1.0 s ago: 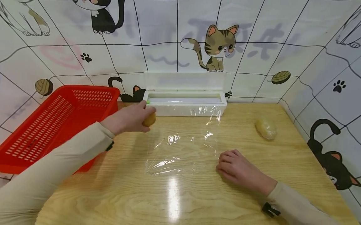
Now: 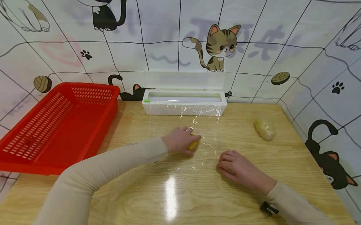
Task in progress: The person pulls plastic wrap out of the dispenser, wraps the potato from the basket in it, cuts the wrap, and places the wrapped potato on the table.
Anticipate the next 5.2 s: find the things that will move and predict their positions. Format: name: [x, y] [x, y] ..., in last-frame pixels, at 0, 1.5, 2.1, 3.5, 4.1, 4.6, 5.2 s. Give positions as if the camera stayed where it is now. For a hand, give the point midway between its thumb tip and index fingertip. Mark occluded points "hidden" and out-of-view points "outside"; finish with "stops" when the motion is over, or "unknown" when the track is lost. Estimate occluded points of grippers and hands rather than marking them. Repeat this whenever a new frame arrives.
clear plastic wrap sheet: [189, 150] [185, 131] [185, 131] [188, 128] stops
left hand: [199, 147] [176, 159] [151, 160] [149, 152] [153, 150] [167, 163] [174, 153]
right hand: [220, 169] [224, 147] [225, 147] [226, 142] [222, 135] [220, 134] [219, 133]

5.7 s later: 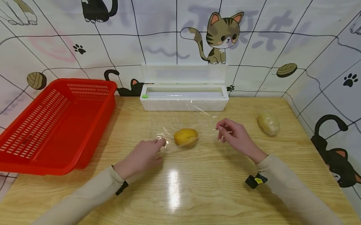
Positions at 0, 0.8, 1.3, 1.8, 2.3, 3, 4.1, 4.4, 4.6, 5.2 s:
left hand: [164, 153] [158, 155] [152, 146] [154, 134] [153, 136] [153, 138] [154, 135] [154, 135] [153, 135] [154, 137]

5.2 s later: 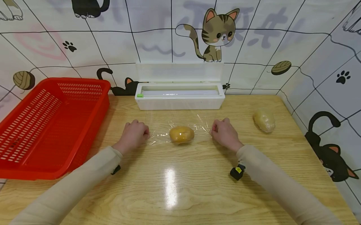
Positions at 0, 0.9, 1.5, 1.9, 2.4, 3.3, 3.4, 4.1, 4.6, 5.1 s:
yellow-brown potato: [182, 134] [182, 134] [182, 134] [182, 134] [183, 137] [183, 130] [182, 130] [183, 131] [184, 130] [185, 128]
clear plastic wrap sheet: [181, 126] [182, 126] [181, 127] [181, 127] [181, 126] [181, 121] [181, 121] [182, 123] [182, 121] [184, 119]
left hand: [150, 137] [149, 143] [147, 141] [159, 148] [171, 144] [175, 135] [174, 135] [161, 137] [181, 134] [183, 129]
right hand: [215, 133] [218, 133] [219, 134] [215, 139] [197, 138] [194, 134] [194, 134] [195, 132] [195, 131] [193, 127]

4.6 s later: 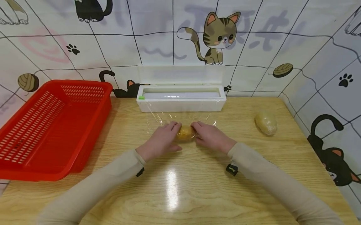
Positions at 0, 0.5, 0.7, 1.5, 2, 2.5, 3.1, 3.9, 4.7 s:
yellow-brown potato: [185, 133] [186, 130] [183, 129] [182, 119] [182, 118] [182, 117] [180, 116] [178, 114] hidden
clear plastic wrap sheet: [183, 123] [185, 121] [183, 120] [181, 116] [182, 115] [182, 114] [180, 113] [178, 111] [158, 121]
left hand: [182, 136] [184, 131] [184, 131] [181, 124] [181, 117] [177, 116] [178, 115] [174, 112] [148, 96]
right hand: [196, 133] [194, 129] [187, 130] [185, 125] [189, 121] [191, 118] [185, 118] [184, 116] [148, 102]

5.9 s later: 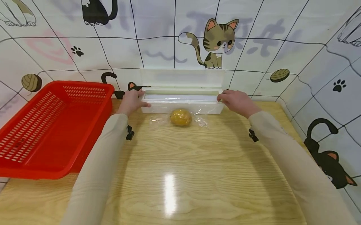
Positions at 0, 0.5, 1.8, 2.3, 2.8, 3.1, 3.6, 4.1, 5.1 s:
clear plastic wrap sheet: [180, 117] [173, 117] [180, 116] stops
left hand: [149, 98] [150, 99] [153, 103] [152, 102] [151, 102] [151, 102] [150, 108] [158, 116] [158, 109]
right hand: [223, 102] [187, 120] [222, 101] [223, 100] [222, 100] [220, 106] [215, 108] [214, 109] [217, 103]

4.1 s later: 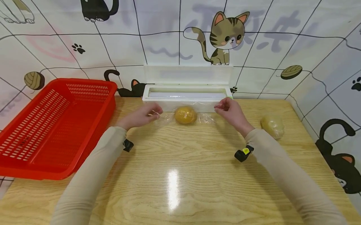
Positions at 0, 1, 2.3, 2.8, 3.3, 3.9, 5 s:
left hand: [162, 115] [162, 108] [169, 115] [167, 114] [171, 116] [167, 123] [187, 117]
right hand: [220, 109] [224, 102] [209, 119] [207, 117] [209, 116] [210, 122] [194, 125]

